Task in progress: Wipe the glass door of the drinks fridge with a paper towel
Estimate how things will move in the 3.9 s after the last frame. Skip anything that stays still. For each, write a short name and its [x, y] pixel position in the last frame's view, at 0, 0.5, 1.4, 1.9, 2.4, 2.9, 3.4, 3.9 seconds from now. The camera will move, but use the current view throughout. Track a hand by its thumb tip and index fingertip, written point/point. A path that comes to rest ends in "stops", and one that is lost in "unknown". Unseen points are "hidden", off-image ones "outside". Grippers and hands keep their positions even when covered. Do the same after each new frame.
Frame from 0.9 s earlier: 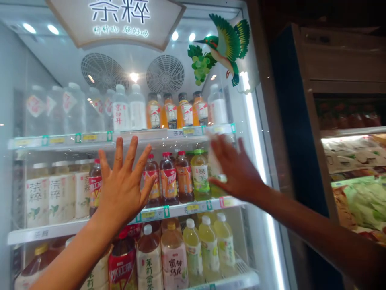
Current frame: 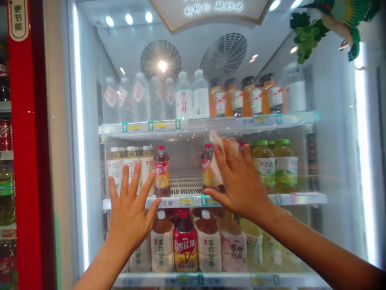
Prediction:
white paper towel: [218, 153] [127, 217] [151, 179] [222, 226] [300, 204] [376, 196] [293, 233] [265, 223]
left hand: [154, 198]/[155, 173] [117, 206]/[111, 182] [122, 219]/[114, 195] [194, 244]/[191, 218] [256, 245]/[258, 218] [283, 245]/[294, 219] [229, 258]/[235, 232] unknown
right hand: [199, 209]/[208, 165] [134, 239]/[121, 194] [138, 231]/[140, 188] [209, 251]/[217, 210] [273, 236]/[302, 206] [326, 230]/[368, 206] [288, 261]/[310, 227] [224, 260]/[249, 234]

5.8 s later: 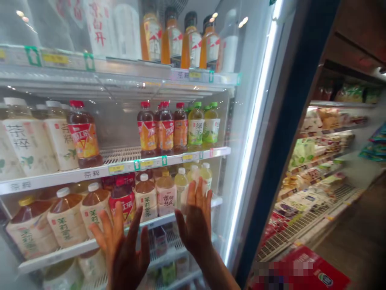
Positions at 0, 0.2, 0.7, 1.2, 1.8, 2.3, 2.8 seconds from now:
white paper towel: [189, 190] [209, 202] [245, 181] [170, 199] [58, 190] [35, 204] [75, 207]
left hand: [141, 227]/[139, 210] [164, 223]/[164, 205] [158, 225]/[156, 209] [111, 234]/[105, 216] [19, 256]/outside [60, 248]/[54, 226] [84, 252]/[94, 232]
right hand: [172, 221]/[187, 198] [195, 214]/[210, 193] [221, 202]/[237, 189] [162, 227]/[168, 193] [37, 254]/[32, 205] [47, 233]/[22, 216] [83, 236]/[64, 223]

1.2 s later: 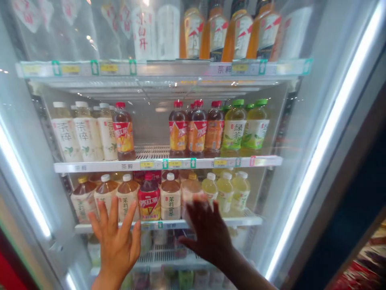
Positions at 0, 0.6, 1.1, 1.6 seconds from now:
white paper towel: [196, 203] [102, 175] [88, 183] [112, 191]
left hand: [138, 221]/[134, 205] [76, 218]/[59, 202] [100, 221]/[98, 203] [116, 230]/[124, 216]
right hand: [184, 229]/[195, 196] [86, 221]/[86, 183] [93, 207]/[79, 190] [116, 216]/[104, 202]

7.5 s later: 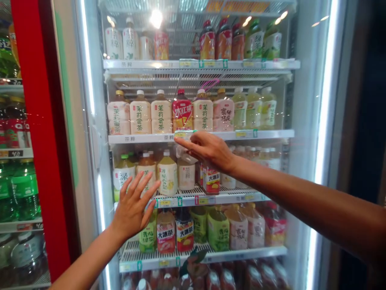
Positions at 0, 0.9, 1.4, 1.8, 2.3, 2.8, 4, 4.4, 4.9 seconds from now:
white paper towel: [180, 147] [177, 121] [182, 123] [193, 167] [211, 195] [214, 198] hidden hidden hidden
left hand: [154, 199]/[161, 182] [149, 171]/[156, 153] [147, 171]/[156, 153] [167, 195]/[172, 176] [188, 221]/[192, 205] [187, 221]/[192, 206] [187, 220]/[192, 206] [187, 221]/[192, 206] [156, 207]/[158, 188]
right hand: [188, 144]/[176, 138] [172, 164]/[166, 133] [177, 178]/[174, 143] [197, 205]/[196, 170] [198, 219]/[209, 195] [218, 217]/[213, 205] [229, 208]/[245, 185] [231, 204]/[241, 189] [191, 195]/[188, 178]

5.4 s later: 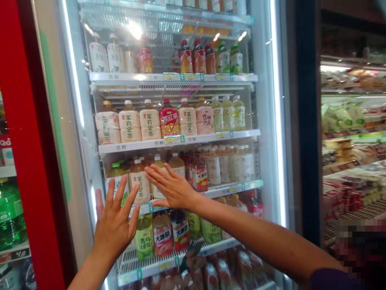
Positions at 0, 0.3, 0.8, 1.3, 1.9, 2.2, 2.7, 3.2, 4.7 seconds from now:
left hand: [139, 207]/[138, 185] [167, 196]/[170, 175] [214, 169]/[223, 151] [186, 175]/[195, 155] [142, 180]/[141, 159] [140, 192]/[138, 172] [174, 223]/[174, 204] [195, 221]/[197, 204] [192, 222]/[195, 207]
right hand: [156, 197]/[153, 165] [183, 182]/[187, 152] [229, 171]/[239, 143] [217, 159]/[226, 130] [158, 165]/[158, 133] [152, 180]/[151, 149] [181, 209]/[189, 179] [203, 219]/[212, 196] [217, 219]/[222, 204]

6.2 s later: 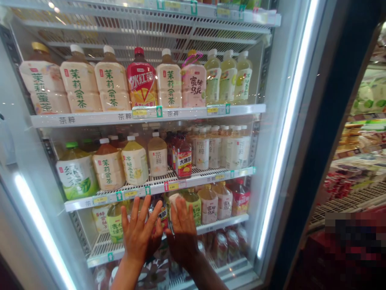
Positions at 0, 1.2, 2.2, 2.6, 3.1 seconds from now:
white paper towel: [175, 201] [224, 188] [170, 198] [177, 209] [189, 225]
right hand: [172, 225]/[175, 206] [200, 210]/[216, 195] [170, 219]/[176, 196] [178, 230]/[182, 209] [182, 245]/[189, 225]

